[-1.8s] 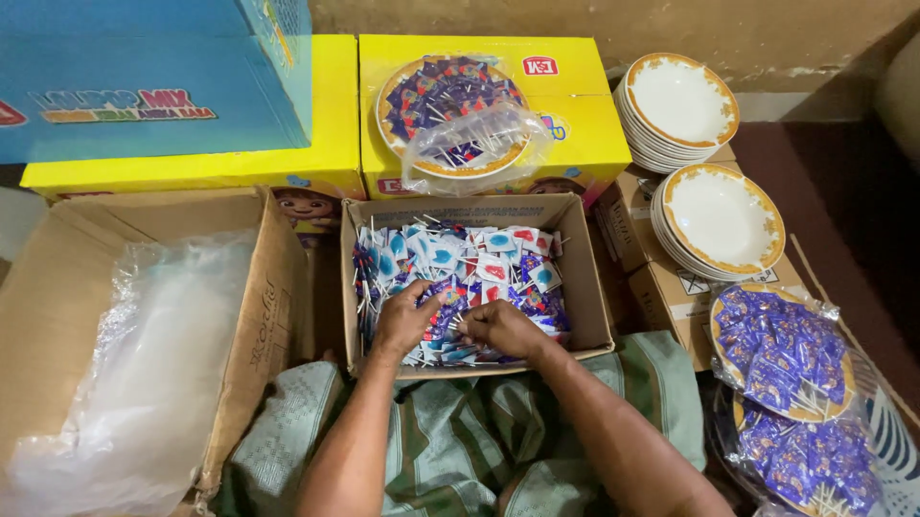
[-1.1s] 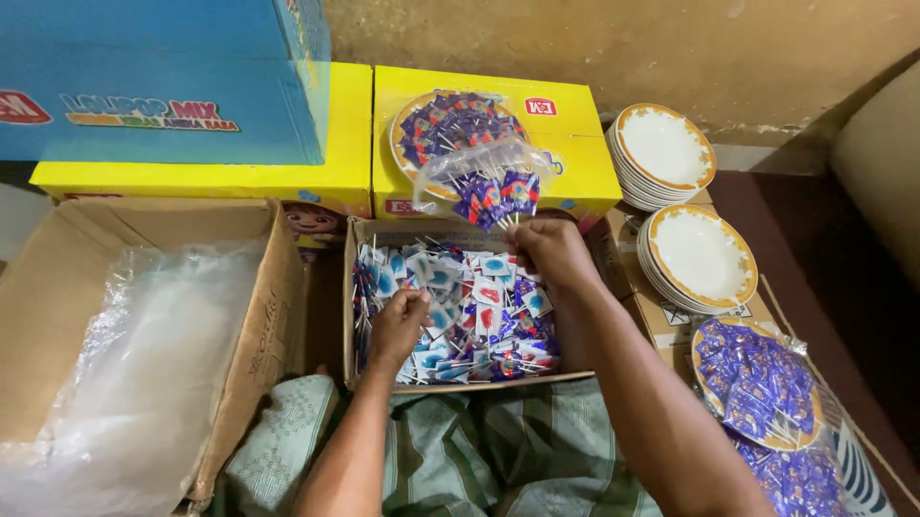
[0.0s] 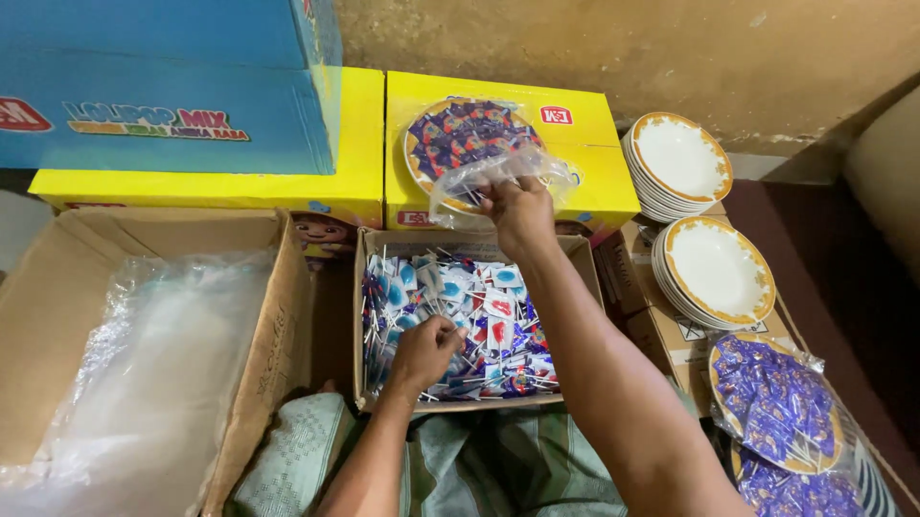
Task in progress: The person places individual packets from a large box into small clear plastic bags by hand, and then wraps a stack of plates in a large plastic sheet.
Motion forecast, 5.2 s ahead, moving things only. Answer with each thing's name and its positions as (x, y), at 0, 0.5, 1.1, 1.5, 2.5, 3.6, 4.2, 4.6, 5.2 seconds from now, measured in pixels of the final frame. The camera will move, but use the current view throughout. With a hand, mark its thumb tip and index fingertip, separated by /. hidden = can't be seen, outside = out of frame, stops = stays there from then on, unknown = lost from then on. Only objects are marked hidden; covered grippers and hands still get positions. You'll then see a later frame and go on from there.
bunch of purple-wrapped lollipops: hidden hidden hidden (453, 333) (446, 313) (476, 304) (455, 323) (476, 307) (505, 291)
left hand: (471, 333)/(458, 334) (444, 323)/(438, 331) (449, 357)/(443, 352) (435, 322)/(439, 330) (435, 317)/(428, 312) (449, 341)/(441, 314) (454, 337)/(445, 324) (448, 319)/(445, 316) (444, 316)/(450, 319)
right hand: (500, 186)/(500, 173) (520, 272)/(513, 269) (453, 352)/(451, 349) (477, 333)/(469, 322) (461, 349)/(464, 329) (481, 342)/(480, 340) (475, 349)/(472, 344) (486, 337)/(483, 342) (502, 325)/(501, 325)

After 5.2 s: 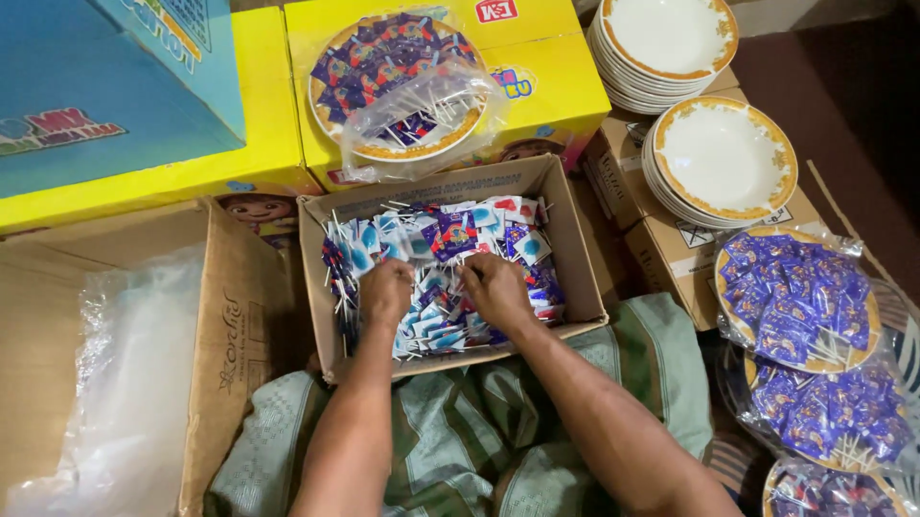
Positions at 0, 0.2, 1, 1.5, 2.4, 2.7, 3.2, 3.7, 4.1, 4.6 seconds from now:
bunch of purple-wrapped lollipops: (456, 237) (454, 238) (413, 268) (406, 273) (406, 275) (407, 286) (405, 290) (425, 258) (412, 131) (388, 101)
left hand: (409, 273)/(418, 273) (415, 291)/(390, 274) (414, 299)/(405, 301) (416, 297)/(411, 295) (402, 288)/(397, 270) (399, 290)/(393, 277) (401, 292)/(397, 282) (370, 276)/(378, 272) (405, 293)/(405, 287) (412, 292)/(411, 292)
right hand: (458, 275)/(458, 275) (455, 273)/(456, 276) (429, 298)/(425, 301) (429, 303)/(424, 302) (435, 297)/(431, 301) (434, 308)/(433, 312) (428, 314)/(433, 327) (457, 282)/(457, 294) (435, 158)/(437, 173) (397, 119)/(393, 128)

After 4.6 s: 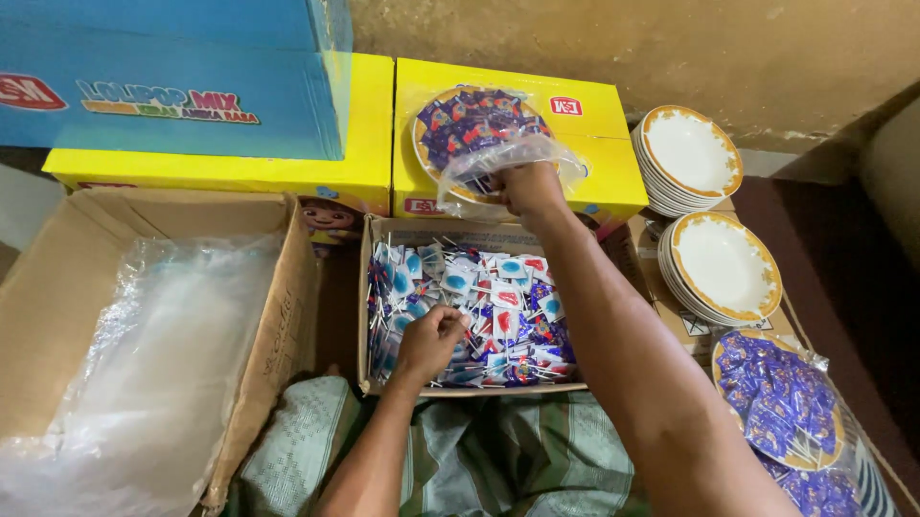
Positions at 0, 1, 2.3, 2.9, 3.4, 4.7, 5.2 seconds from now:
bunch of purple-wrapped lollipops: hidden hidden hidden hidden (473, 286) (472, 301) (461, 311)
left hand: (469, 320)/(461, 321) (422, 309)/(424, 309) (432, 361)/(429, 369) (437, 334)/(430, 338) (455, 323)/(444, 312) (465, 331)/(442, 299) (461, 326)/(448, 303)
right hand: (497, 171)/(489, 177) (506, 319)/(502, 319) (483, 306)/(483, 300) (495, 303)/(487, 306) (491, 316)/(485, 327) (490, 321)/(485, 332) (486, 326)/(485, 338)

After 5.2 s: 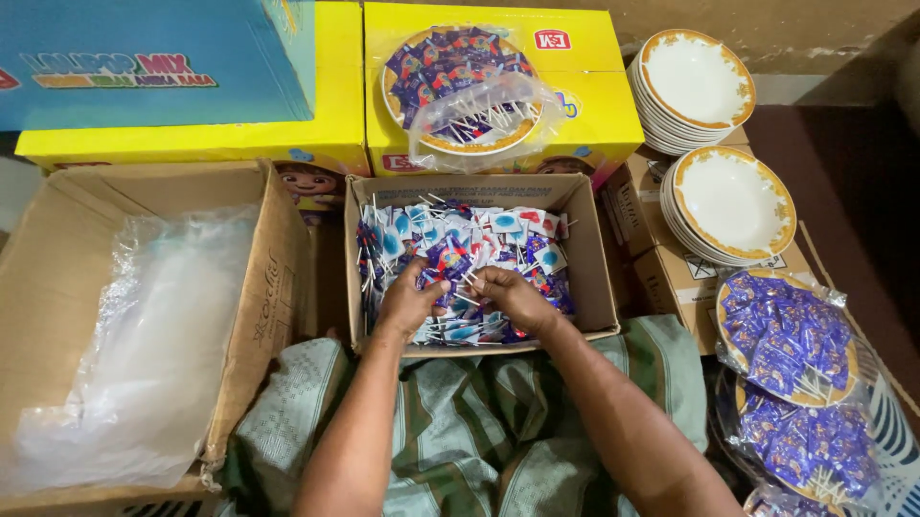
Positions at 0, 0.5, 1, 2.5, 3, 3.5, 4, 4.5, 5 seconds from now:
bunch of purple-wrapped lollipops: (447, 267) (437, 274) (441, 279) (511, 168) (487, 97) hidden hidden hidden hidden
left hand: (448, 282)/(435, 260) (433, 275)/(427, 272) (442, 278)/(433, 268) (429, 258)/(424, 259) (449, 269)/(443, 272) (452, 273)/(442, 276) (457, 278)/(443, 279) (450, 280)/(441, 283) (437, 307)/(438, 310)
right hand: (473, 280)/(473, 292) (469, 289)/(474, 278) (456, 315)/(462, 289) (524, 200)/(516, 212) (511, 110)/(502, 116) (509, 155)/(512, 132) (464, 135)/(483, 122) (523, 230)/(517, 225) (496, 315)/(473, 287)

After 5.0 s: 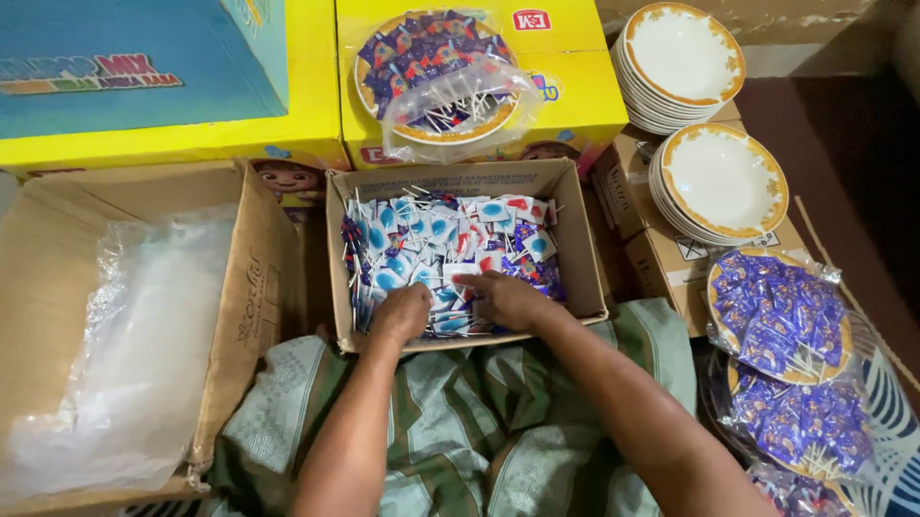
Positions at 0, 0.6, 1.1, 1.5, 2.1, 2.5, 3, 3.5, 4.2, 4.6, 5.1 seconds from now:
purple-wrapped lollipop: hidden hidden (436, 290) (436, 278) (492, 185) (483, 117) (473, 113) hidden hidden hidden hidden
purple-wrapped lollipop: hidden hidden hidden hidden (433, 272) (435, 278) (433, 269) (442, 261) (477, 151) (478, 149) (457, 134)
left hand: (424, 300)/(426, 304) (429, 297)/(435, 302) (408, 259)/(415, 256) (410, 255)/(416, 252) (426, 275)/(429, 276) (423, 274)/(427, 274) (424, 271)/(425, 266) (426, 265)/(425, 254) (439, 274)/(438, 270) stops
right hand: (481, 306)/(458, 279) (474, 298)/(459, 274) (468, 271)/(453, 274) (439, 274)/(444, 281) (507, 195)/(503, 198) (492, 117)/(488, 123) (490, 151)/(491, 148) (458, 259)/(455, 253) (488, 162)/(491, 154) (499, 148)/(502, 154) (475, 130)/(477, 133)

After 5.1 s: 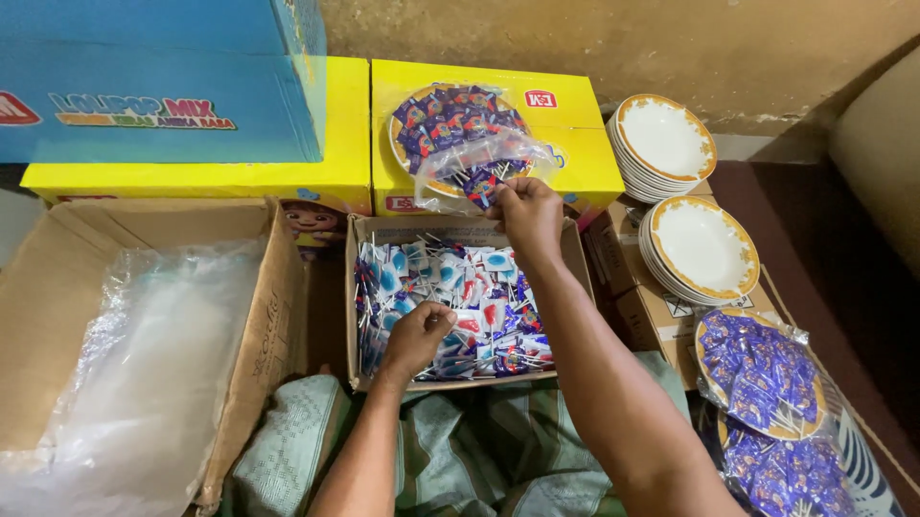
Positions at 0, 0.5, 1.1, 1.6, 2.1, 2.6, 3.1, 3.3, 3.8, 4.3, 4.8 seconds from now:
purple-wrapped lollipop: (484, 190) (481, 189) (473, 182) (472, 180) (467, 182) hidden hidden hidden hidden hidden hidden
left hand: (453, 317)/(451, 314) (455, 319)/(452, 317) (456, 318)/(452, 316) (456, 320)/(453, 317) (459, 322)/(452, 320) (462, 324)/(453, 322) (464, 327)/(454, 325) stops
right hand: (501, 187)/(502, 190) (494, 183)/(498, 181) (484, 181)/(487, 174) (470, 179)/(483, 178) (476, 199)/(473, 188) (472, 189)/(470, 188) (451, 219)/(467, 181) (446, 205)/(465, 170) (454, 222)/(477, 177) (450, 219)/(473, 174) (449, 203)/(477, 161)

